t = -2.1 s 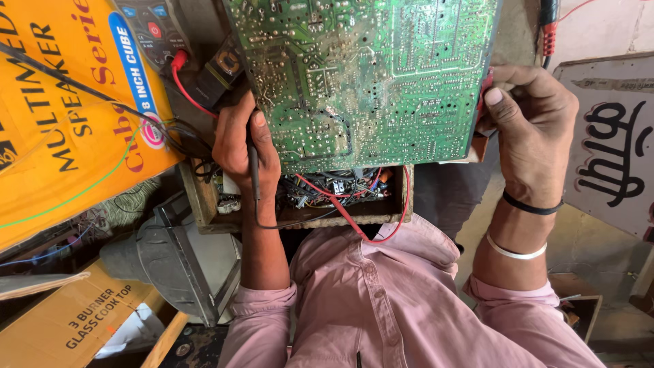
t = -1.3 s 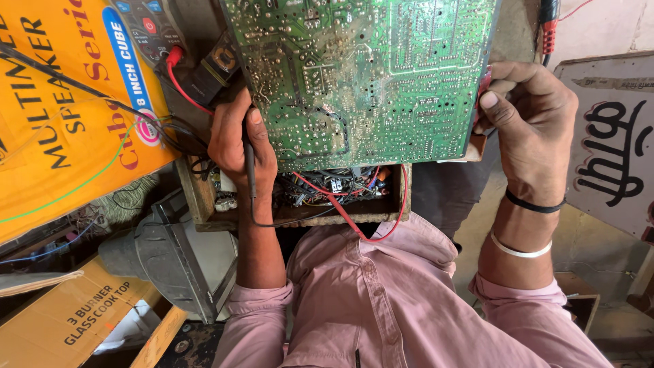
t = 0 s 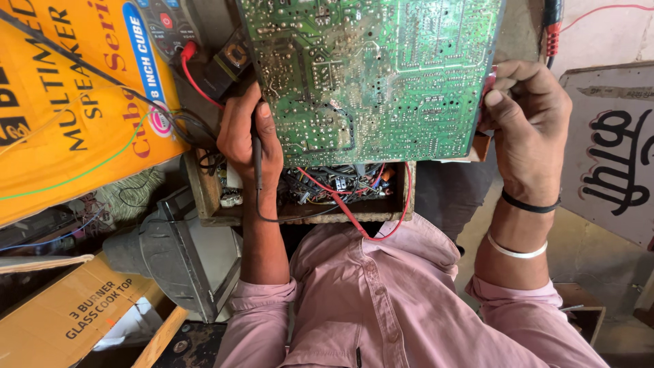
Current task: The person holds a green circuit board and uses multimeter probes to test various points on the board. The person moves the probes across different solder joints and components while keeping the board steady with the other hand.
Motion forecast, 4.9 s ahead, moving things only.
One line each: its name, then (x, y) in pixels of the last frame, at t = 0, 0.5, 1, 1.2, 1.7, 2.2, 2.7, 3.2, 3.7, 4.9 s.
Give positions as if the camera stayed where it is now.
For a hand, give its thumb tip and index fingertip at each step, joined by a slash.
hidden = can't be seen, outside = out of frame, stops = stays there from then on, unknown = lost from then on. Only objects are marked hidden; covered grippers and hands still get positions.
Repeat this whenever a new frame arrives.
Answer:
small red and silver metal blade: (487, 90) (490, 85) (491, 85) (495, 90) (495, 92) (495, 94) (489, 100) (498, 73) stops
right hand: (490, 90)/(494, 82) (489, 88)/(496, 78) (494, 87)/(501, 75) (502, 80)/(508, 68) (511, 85)/(508, 79) (512, 89)/(509, 95) (498, 95)/(501, 102) (495, 79)/(507, 69) (500, 67)/(499, 75) (500, 65)/(501, 68)

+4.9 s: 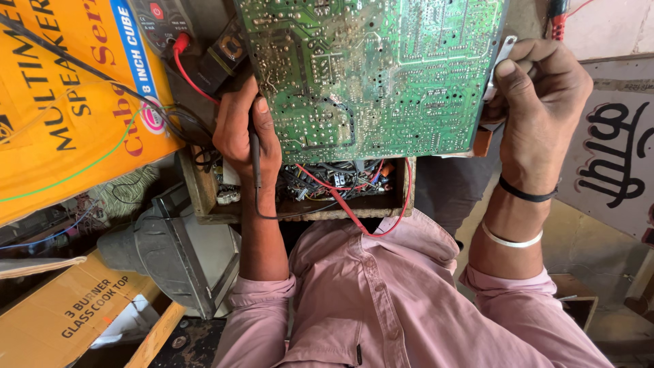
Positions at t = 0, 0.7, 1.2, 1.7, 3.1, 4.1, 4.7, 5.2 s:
green circuit board: (372, 67) (373, 62) (372, 63) (373, 52) (375, 61) (375, 56) stops
red multimeter probe: (347, 210) (347, 210) (347, 210) (347, 210) (341, 209) (492, 152) (428, 94) (426, 104)
small red and silver metal blade: (501, 61) (513, 41) (496, 25) hidden hidden hidden hidden hidden
right hand: (504, 59)/(505, 61) (517, 35)/(528, 19) (517, 25)/(507, 26) (507, 63)/(511, 73) (342, 193)/(338, 179) (553, 201)/(492, 196) (431, 92)/(438, 62) (414, 81)/(411, 76)

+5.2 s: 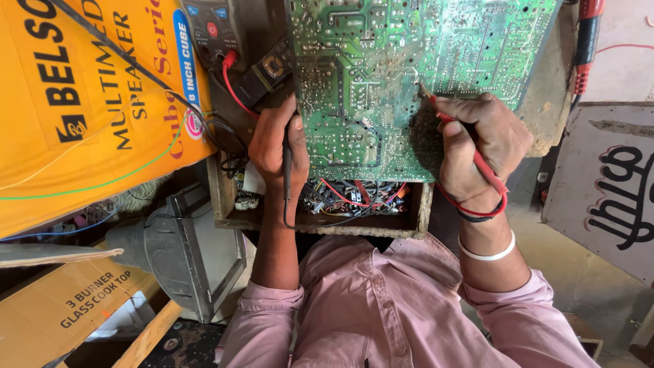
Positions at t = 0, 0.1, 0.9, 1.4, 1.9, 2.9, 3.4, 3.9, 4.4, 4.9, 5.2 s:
green circuit board: (415, 84) (416, 84) (420, 83) (420, 83) (425, 73) (422, 83) stops
black multimeter probe: (287, 169) (287, 168) (301, 126) (278, 24) (322, 75) (324, 81) stops
red multimeter probe: (465, 141) (466, 142) (467, 142) (466, 143) (467, 142) (469, 145) (466, 140) (447, 109) (448, 106) stops
left hand: (298, 116)/(293, 93) (297, 115)/(294, 93) (334, 109)/(311, 88) (302, 38)/(305, 13) (359, 80)/(352, 68) stops
right hand: (451, 117)/(447, 111) (453, 116)/(446, 108) (454, 115)/(447, 107) (451, 117)/(452, 110) (449, 111)/(452, 107) (449, 113)/(452, 107) (451, 111)/(463, 99) (438, 111)/(445, 86) (442, 108)/(447, 84) stops

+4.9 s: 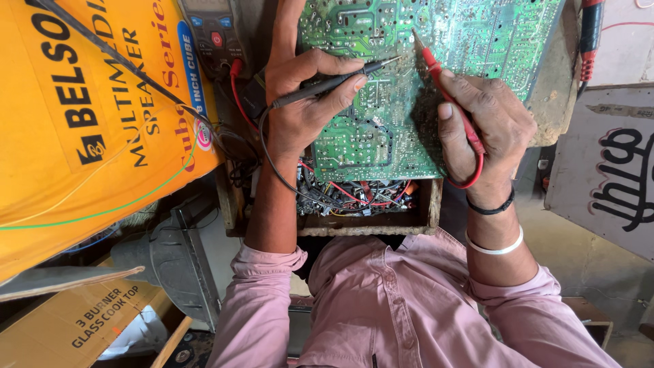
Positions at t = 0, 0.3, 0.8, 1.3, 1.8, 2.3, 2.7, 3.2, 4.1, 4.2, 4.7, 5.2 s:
right hand: (442, 100)/(448, 78) (445, 102)/(448, 82) (445, 101)/(448, 81) (443, 102)/(446, 82) (446, 104)/(447, 80) (441, 104)/(444, 84) (443, 102)/(446, 83) (436, 109)/(437, 90) (437, 106)/(437, 89) (437, 104)/(437, 89) (440, 102)/(445, 85) (444, 98)/(450, 79)

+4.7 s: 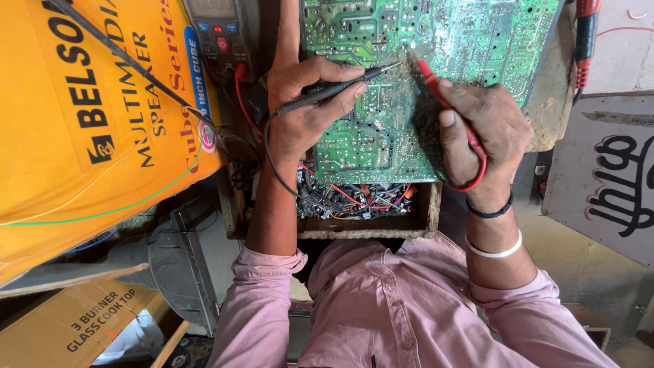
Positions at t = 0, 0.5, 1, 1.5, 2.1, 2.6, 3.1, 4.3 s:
green circuit board: (426, 83) (426, 82) (421, 84) (410, 72) (419, 68) (420, 73) stops
red multimeter probe: (452, 107) (453, 99) (452, 96) (448, 94) (450, 96) (450, 92) (449, 94) (451, 109)
right hand: (440, 106)/(444, 90) (443, 102)/(450, 84) (450, 101)/(454, 80) (454, 105)/(459, 78) (449, 99)/(455, 73) (444, 97)/(453, 75) (442, 97)/(452, 79) (445, 117)/(452, 92)

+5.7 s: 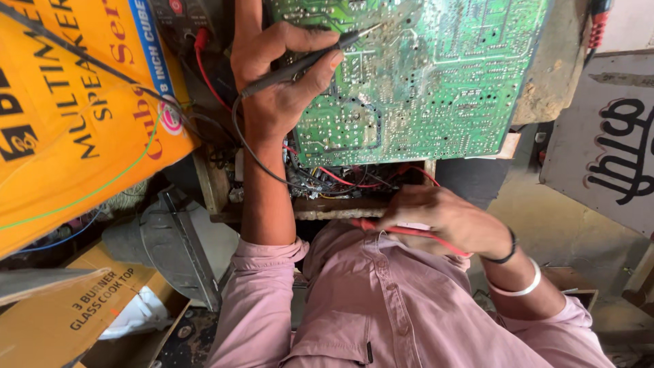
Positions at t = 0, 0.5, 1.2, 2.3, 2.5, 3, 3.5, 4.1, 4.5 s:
green circuit board: (407, 66) (412, 81) (407, 86) (401, 87) (400, 85) (402, 85) (404, 80) (409, 50) (403, 59)
black multimeter probe: (301, 62) (299, 60) (294, 61) (288, 59) (286, 61) (288, 61) (298, 64) (300, 55) (298, 56)
red multimeter probe: (401, 230) (344, 216) stops
left hand: (343, 56)/(326, 42) (342, 59)/(331, 45) (335, 51)/(327, 49) (335, 53)/(328, 46) (334, 50)/(328, 46) (335, 49)/(328, 45) (336, 58)/(323, 49) (339, 42)/(325, 31) (341, 44)/(326, 37)
right hand: (397, 245)/(379, 227) (372, 191)/(357, 169) (360, 187)/(358, 162) (376, 169)/(377, 165) (381, 178)/(378, 173) (380, 186)/(354, 169) (372, 216)/(368, 203) (455, 55)/(447, 46) (440, 65)/(443, 63)

